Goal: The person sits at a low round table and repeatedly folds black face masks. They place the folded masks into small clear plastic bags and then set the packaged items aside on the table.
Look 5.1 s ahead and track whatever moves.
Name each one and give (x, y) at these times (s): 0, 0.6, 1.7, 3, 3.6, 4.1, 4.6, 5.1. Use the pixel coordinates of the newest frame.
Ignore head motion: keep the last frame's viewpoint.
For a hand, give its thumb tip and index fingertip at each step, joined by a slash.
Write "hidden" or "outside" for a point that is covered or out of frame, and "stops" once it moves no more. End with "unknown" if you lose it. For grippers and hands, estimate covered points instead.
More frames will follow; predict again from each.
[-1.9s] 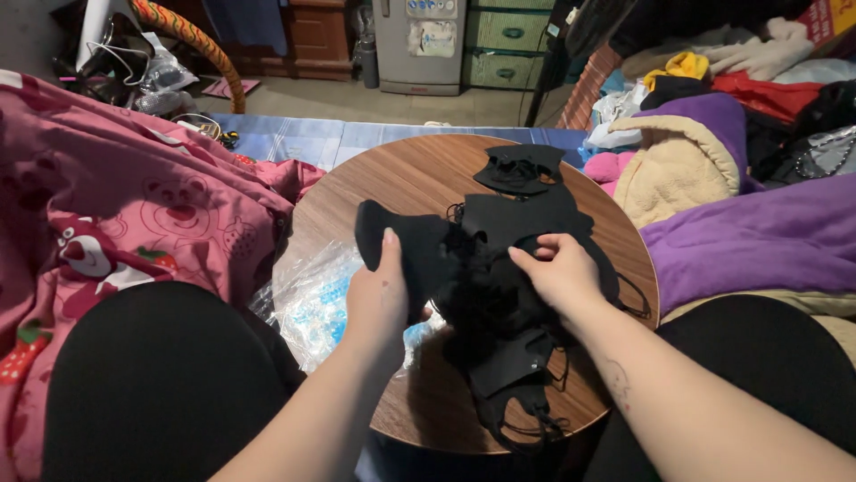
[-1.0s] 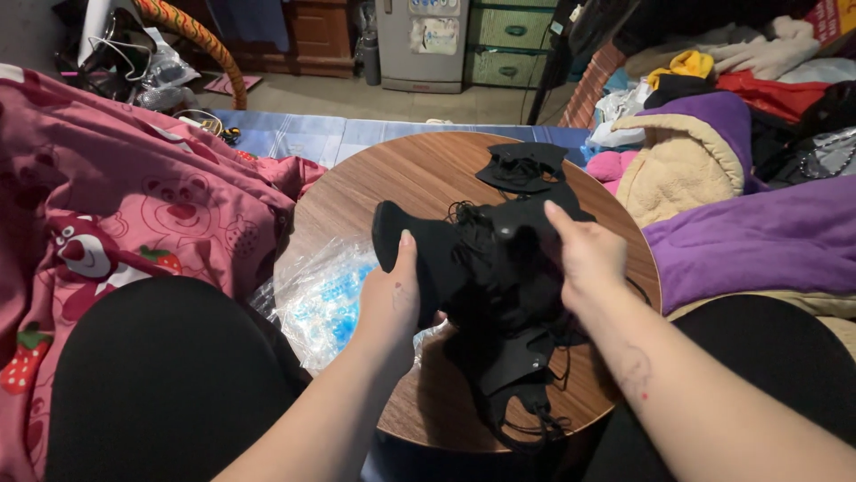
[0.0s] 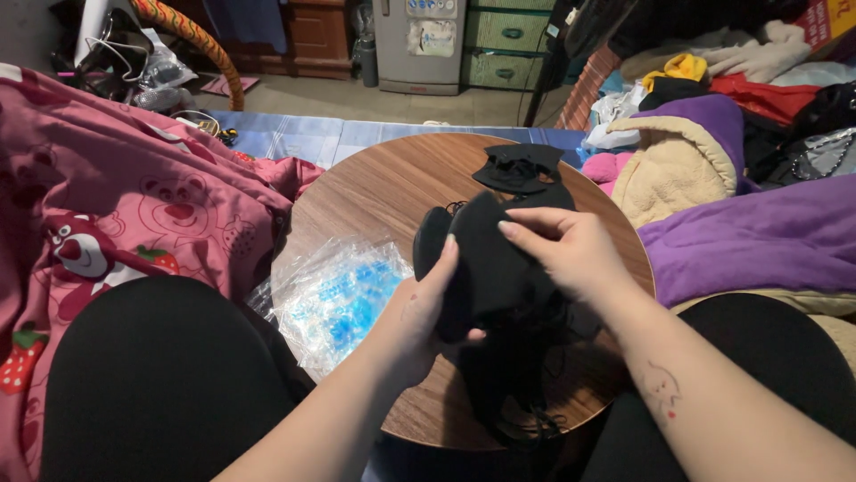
stack of black face masks: (444, 274) (476, 275) (480, 257) (481, 253) (489, 272) (498, 260) (495, 265) (475, 316)
small clear plastic bag: hidden hidden hidden hidden hidden (367, 306) (370, 309) (407, 248)
left hand: (462, 227)/(466, 274) (501, 244)/(490, 271) (484, 286)/(471, 271) (482, 284)/(477, 266) (497, 287)/(495, 299) (335, 263)/(312, 292) (354, 284)/(335, 297) (390, 220)/(384, 246)
right hand: (501, 230)/(506, 212) (487, 243)/(483, 225) (452, 257)/(464, 209) (457, 260)/(466, 209) (482, 268)/(471, 235) (512, 228)/(514, 217) (504, 234)/(506, 222) (476, 278)/(461, 262)

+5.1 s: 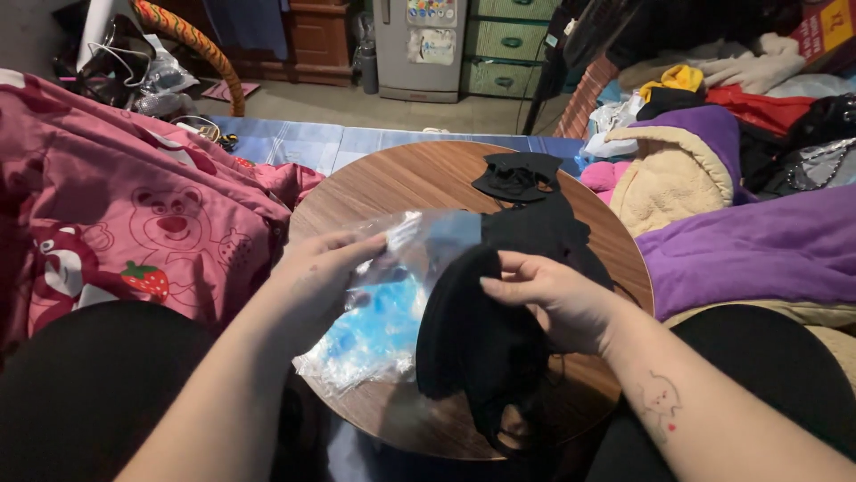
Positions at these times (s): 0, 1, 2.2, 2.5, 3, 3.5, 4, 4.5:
stack of black face masks: (475, 325) (510, 325) (502, 291) (475, 303) (483, 318) (488, 264) (485, 253) (469, 257)
small clear plastic bag: (408, 257) (422, 283) (390, 203) (453, 246) (436, 244) (439, 229) (442, 233) (477, 253)
left hand: (391, 229)/(385, 254) (385, 250)/(388, 240) (371, 214)/(383, 199) (448, 264)/(459, 252) (457, 269)/(461, 232) (483, 290)/(489, 244) (489, 297)/(494, 248) (559, 375)/(553, 298)
right hand: (476, 287)/(461, 271) (494, 284)/(488, 284) (498, 272)/(492, 248) (473, 292)/(458, 257) (472, 280)/(472, 255) (501, 235)/(493, 243) (486, 253)/(473, 242) (499, 272)/(500, 271)

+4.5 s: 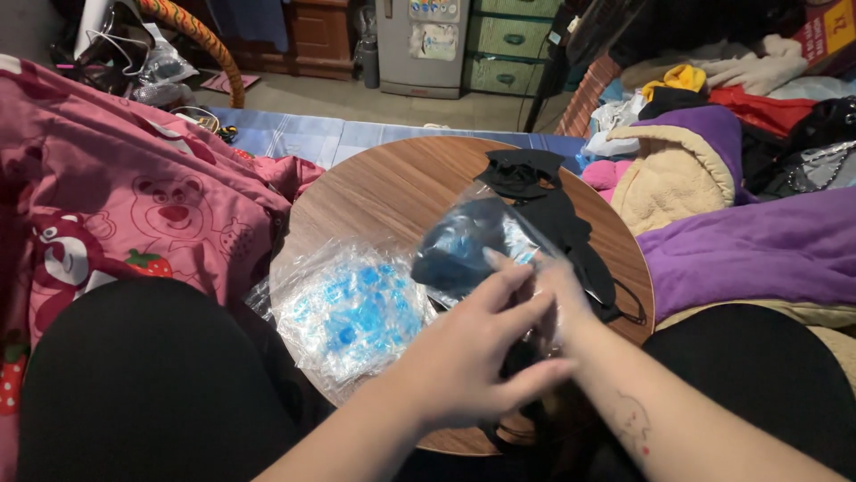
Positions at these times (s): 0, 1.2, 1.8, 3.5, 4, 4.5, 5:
stack of black face masks: (471, 252) (419, 230) (494, 278) hidden hidden hidden hidden
small clear plastic bag: (479, 248) (436, 219) (490, 261) hidden hidden hidden hidden
left hand: (561, 368)/(555, 293) (396, 194)/(406, 203) (473, 237)/(474, 257) (479, 293)/(496, 313) (465, 295)/(488, 317) (464, 362)/(406, 392) (470, 396)/(434, 406)
right hand: (500, 267)/(501, 266) (547, 197)/(478, 220) (500, 238)/(499, 227) outside outside unknown

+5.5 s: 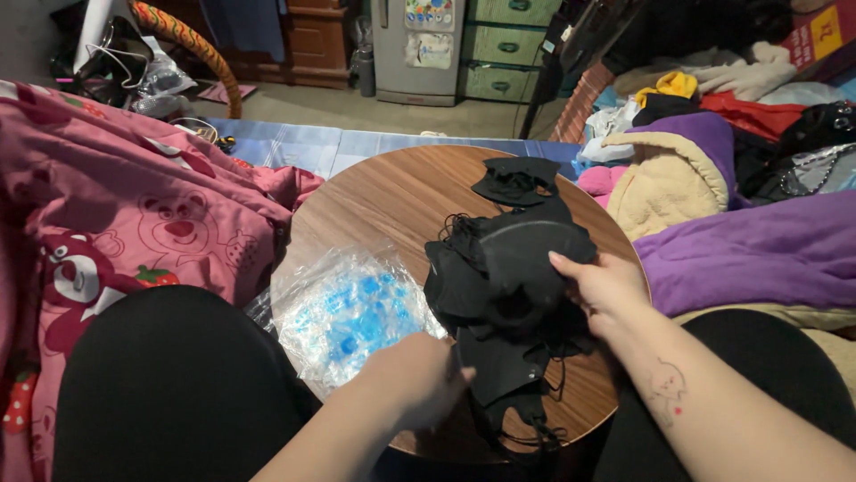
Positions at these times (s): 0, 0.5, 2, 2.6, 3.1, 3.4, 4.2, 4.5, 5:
second stack of black face masks: (532, 268) (519, 261) (463, 282) (479, 287) (481, 288) (483, 289) (438, 274) (448, 276) (446, 280)
black face mask: hidden hidden hidden hidden hidden hidden (524, 269) (520, 271) (553, 233)
left hand: (473, 371)/(436, 398) (458, 261)/(461, 297) (406, 244)/(474, 250) (472, 264)/(495, 279) (471, 253)/(498, 279) (476, 258)/(498, 280) (407, 255)/(434, 277) (425, 263)/(450, 290) (419, 262)/(443, 284)
right hand: (550, 257)/(562, 254) (548, 227)/(546, 235) (518, 255)/(510, 230) (506, 266)/(489, 235) (497, 267)/(494, 224) (498, 268)/(492, 226) (528, 271)/(556, 274) (529, 283)/(568, 278) (601, 211)/(599, 210)

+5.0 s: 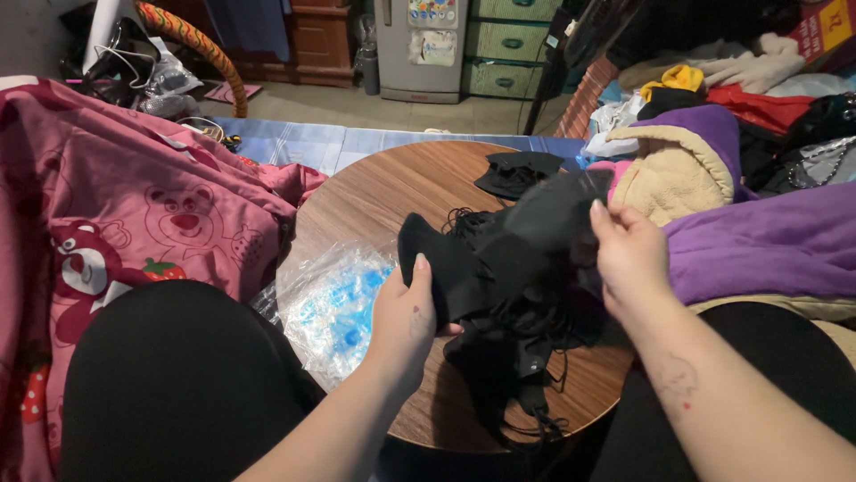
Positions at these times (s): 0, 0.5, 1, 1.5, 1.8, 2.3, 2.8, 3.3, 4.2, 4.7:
second stack of black face masks: (444, 270) (476, 270) (478, 269) (475, 270) (444, 258) (445, 262) (438, 269) (472, 276) (483, 290) (484, 280)
black face mask: hidden hidden hidden hidden (526, 261) (536, 257) (508, 239) hidden hidden hidden
left hand: (417, 253)/(442, 275) (464, 240)/(488, 275) (477, 254)/(485, 274) (464, 253)/(476, 275) (423, 237)/(445, 263) (426, 243)/(444, 267) (431, 241)/(453, 269) (471, 241)/(487, 276) (482, 301)/(479, 307) (474, 283)/(479, 308)
right hand: (599, 202)/(597, 202) (494, 249)/(498, 229) (490, 252)/(495, 226) (491, 245)/(495, 225) (531, 263)/(563, 269) (558, 263)/(576, 259) (528, 228)/(539, 212) (493, 256)/(494, 237) (485, 264)/(472, 237) (516, 241)/(523, 226)

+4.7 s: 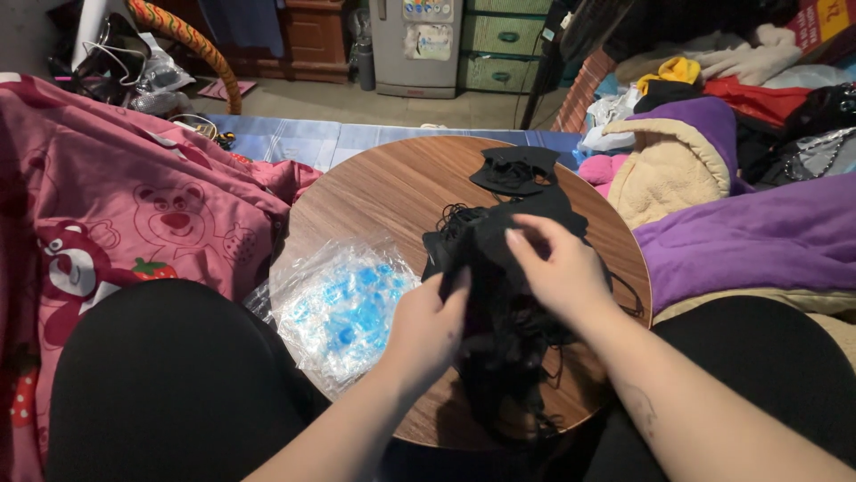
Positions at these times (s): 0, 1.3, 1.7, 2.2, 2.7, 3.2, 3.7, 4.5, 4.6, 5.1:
second stack of black face masks: (479, 274) (442, 269) (470, 272) (479, 270) (481, 260) (478, 260) (477, 265) (462, 267) (462, 269) (446, 280)
black face mask: hidden hidden hidden hidden hidden hidden hidden (525, 246) (523, 250) (532, 208)
left hand: (469, 278)/(474, 303) (452, 226)/(476, 272) (482, 249)/(485, 273) (481, 286)/(482, 285) (474, 289)/(469, 280) (465, 294)/(464, 280) (466, 296)/(466, 284) (468, 265)/(472, 304) (467, 260)/(474, 307) (426, 242)/(448, 285)
right hand: (511, 235)/(518, 220) (509, 243)/(516, 219) (491, 266)/(491, 237) (470, 262)/(478, 215) (457, 267)/(469, 218) (454, 265)/(467, 221) (452, 266)/(454, 225) (531, 262)/(566, 255) (535, 263)/(564, 256) (575, 198)/(580, 184)

